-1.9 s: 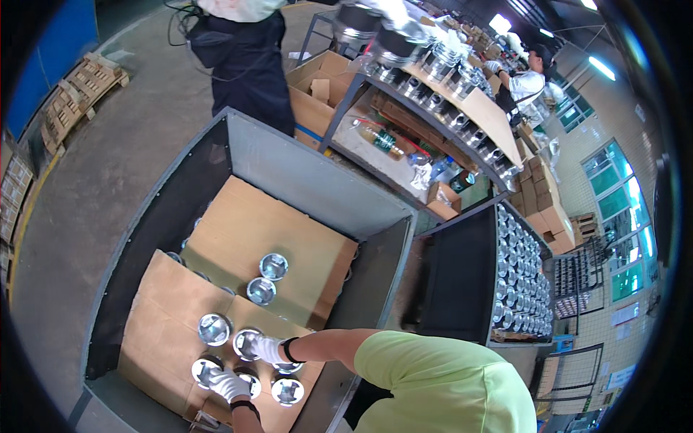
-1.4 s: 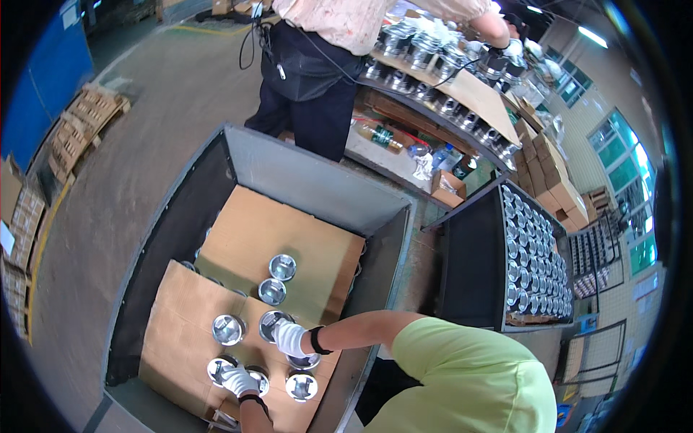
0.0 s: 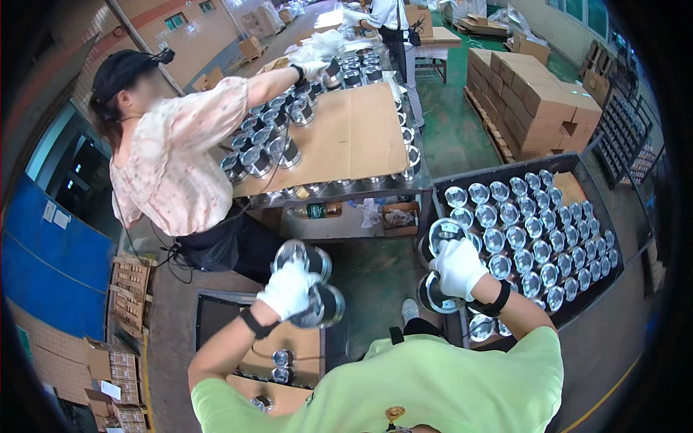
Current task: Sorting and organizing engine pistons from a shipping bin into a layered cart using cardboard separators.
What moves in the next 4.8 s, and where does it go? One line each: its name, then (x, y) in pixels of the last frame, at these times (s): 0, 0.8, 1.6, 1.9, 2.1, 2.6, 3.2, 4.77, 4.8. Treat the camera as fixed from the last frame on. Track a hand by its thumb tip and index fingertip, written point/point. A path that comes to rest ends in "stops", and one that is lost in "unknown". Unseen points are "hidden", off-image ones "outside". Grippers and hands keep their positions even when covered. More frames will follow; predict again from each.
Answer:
silver engine piston: (301, 263) (353, 128) (355, 126) (348, 127) stops
silver engine piston: (318, 306) (360, 155) (363, 156) (352, 151) stops
silver engine piston: (449, 239) (389, 113) (381, 118) stops
silver engine piston: (441, 292) (396, 147) (388, 141) stops
silver engine piston: (306, 431) (306, 431) (306, 431) (306, 431) (306, 431) (306, 431) (311, 420) (347, 401) (356, 397)
silver engine piston: (261, 404) (261, 404) (261, 404) (261, 404) (261, 404) (261, 404) (261, 404) (338, 370) (350, 366)
left hand: (311, 293)/(316, 283) (361, 147)/(363, 145) (360, 143)/(371, 136) (335, 168)/(344, 150) (340, 297)/(341, 283) outside outside (325, 427)/(322, 426) (323, 424)/(320, 422)
right hand: (441, 272)/(442, 270) (391, 135)/(393, 136) (420, 148)/(411, 132) (399, 288)/(394, 284) (371, 332)/(363, 329) (308, 415)/(308, 413) (305, 420)/(310, 418) (346, 386)/(349, 377) (358, 381)/(362, 374)

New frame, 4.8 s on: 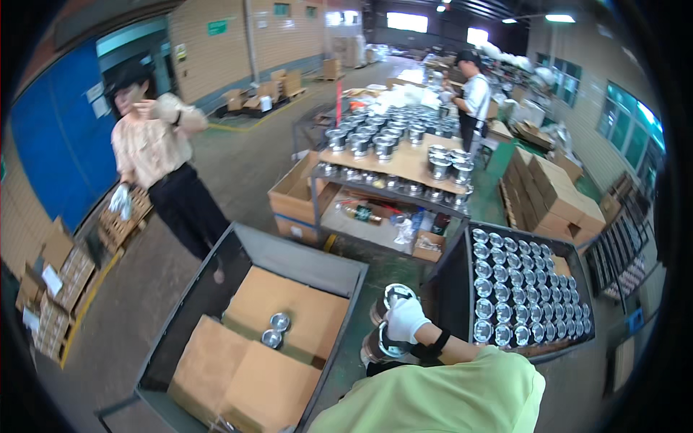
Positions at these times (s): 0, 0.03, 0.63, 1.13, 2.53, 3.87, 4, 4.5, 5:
silver engine piston: (386, 343) (393, 342) (438, 237) (419, 172) (424, 154) hidden hidden hidden hidden
silver engine piston: (394, 304) (404, 304) (436, 202) (420, 148) (427, 140) hidden hidden hidden hidden
smooth cardboard sheet: (269, 390) (269, 390) (269, 390) (269, 390) (269, 390) (273, 392) (274, 394) (244, 383) (220, 356)
creased cardboard sheet: (206, 366) (206, 366) (206, 366) (206, 366) (206, 366) (211, 359) (210, 364) (188, 343) (155, 304)
small open cardboard box: (228, 428) (228, 428) (228, 428) (228, 428) (228, 428) outside outside outside (258, 411)
left hand: (293, 403)/(286, 403) (293, 399)/(285, 398) (318, 342)/(317, 343) (322, 341)/(324, 343) (341, 342)/(335, 346) outside outside outside (271, 402)/(279, 400)
right hand: (390, 327)/(391, 323) (401, 326)/(402, 323) (440, 223)/(441, 223) (418, 158)/(418, 159) (418, 231)/(412, 230) (262, 338)/(260, 329) (258, 343)/(258, 337) (247, 337)/(244, 331) (267, 252)/(262, 241)

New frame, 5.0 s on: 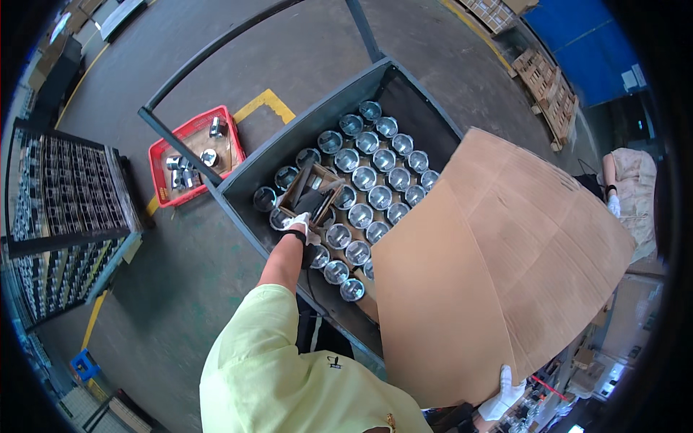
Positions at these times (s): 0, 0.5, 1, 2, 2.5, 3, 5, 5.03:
smooth cardboard sheet: (439, 303) (439, 288) (344, 288) (90, 171) (84, 115) (77, 72) (92, 16) (92, 15)
creased cardboard sheet: (541, 244) (609, 276) (636, 302) (60, 37) (85, 8) hidden outside outside
small open cardboard box: (311, 196) (298, 208) hidden hidden hidden hidden hidden hidden
left hand: (320, 220)/(320, 227) (353, 240)/(354, 241) (226, 298)/(262, 275) (89, 316)/(89, 309) (49, 228)/(54, 220) (71, 121)/(78, 119) (63, 62)/(65, 65) (63, 59)/(65, 62)
right hand: (504, 370)/(515, 362) (513, 403)/(524, 389) (485, 409)/(501, 392) (76, 192)/(90, 170) (76, 84)/(86, 77) (78, 52)/(88, 41) outside outside

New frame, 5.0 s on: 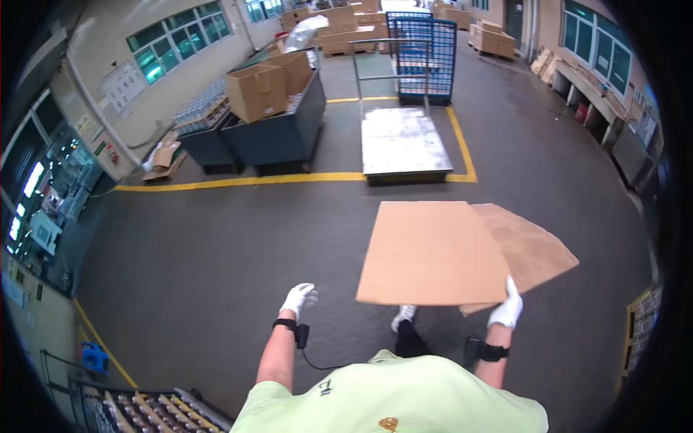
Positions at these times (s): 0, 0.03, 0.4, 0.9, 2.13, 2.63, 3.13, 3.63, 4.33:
smooth cardboard sheet: (431, 254) (432, 245) (413, 201) (384, 160) (408, 124) (408, 124) (408, 124) (408, 124) hidden
creased cardboard sheet: (520, 249) (520, 241) (485, 175) (439, 131) (418, 107) hidden hidden hidden hidden
left hand: (310, 285)/(312, 286) (316, 277)/(317, 278) (347, 213)/(357, 227) (350, 155)/(357, 161) (411, 148)/(405, 153) (370, 199)/(369, 202) (456, 295)/(454, 303) (476, 304)/(477, 307) (461, 301)/(463, 303)
right hand: (511, 280)/(506, 277) (508, 267)/(505, 265) (471, 189)/(467, 191) (442, 146)/(438, 149) (456, 161)/(457, 162) (444, 195)/(445, 195) (407, 179)/(406, 181) (387, 204)/(385, 205) (323, 278)/(326, 277)

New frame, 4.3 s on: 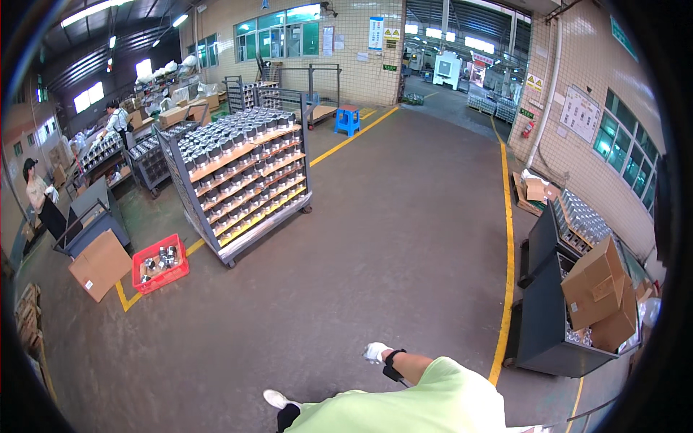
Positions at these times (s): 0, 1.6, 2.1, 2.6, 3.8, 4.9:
wire-sided cart stacked with pistons: (238, 175) (238, 175) (238, 175) (238, 175) (236, 192) (234, 174)
left hand: outside (196, 378)/(199, 380) (144, 312)/(144, 311) (135, 299)/(134, 301) (98, 224)/(96, 216) (102, 228)/(99, 224)
right hand: (366, 358)/(367, 361) (192, 246)/(192, 247) (227, 278)/(233, 278) (179, 226)/(183, 228) (171, 137)/(175, 127) (166, 138)/(169, 132)

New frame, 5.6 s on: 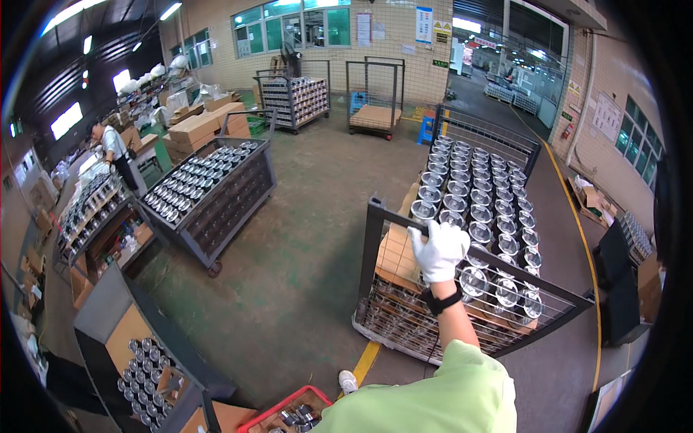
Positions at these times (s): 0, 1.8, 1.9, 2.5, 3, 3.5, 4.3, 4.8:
wire-sided cart stacked with pistons: (466, 244) (300, 295) stops
left hand: (201, 427)/outside (215, 355)/(215, 358) (211, 345)/(212, 347) (186, 355)/(191, 356) (151, 326)/(154, 326) (179, 328)/(184, 330) (154, 341)/(160, 338) (153, 340)/(159, 337)
right hand: (414, 231)/(430, 230) (184, 169)/(185, 169) (175, 170)/(173, 168) (125, 217)/(123, 218) (116, 221)/(113, 222) (91, 269)/(91, 271) (155, 328)/(157, 329) (148, 325)/(148, 325)

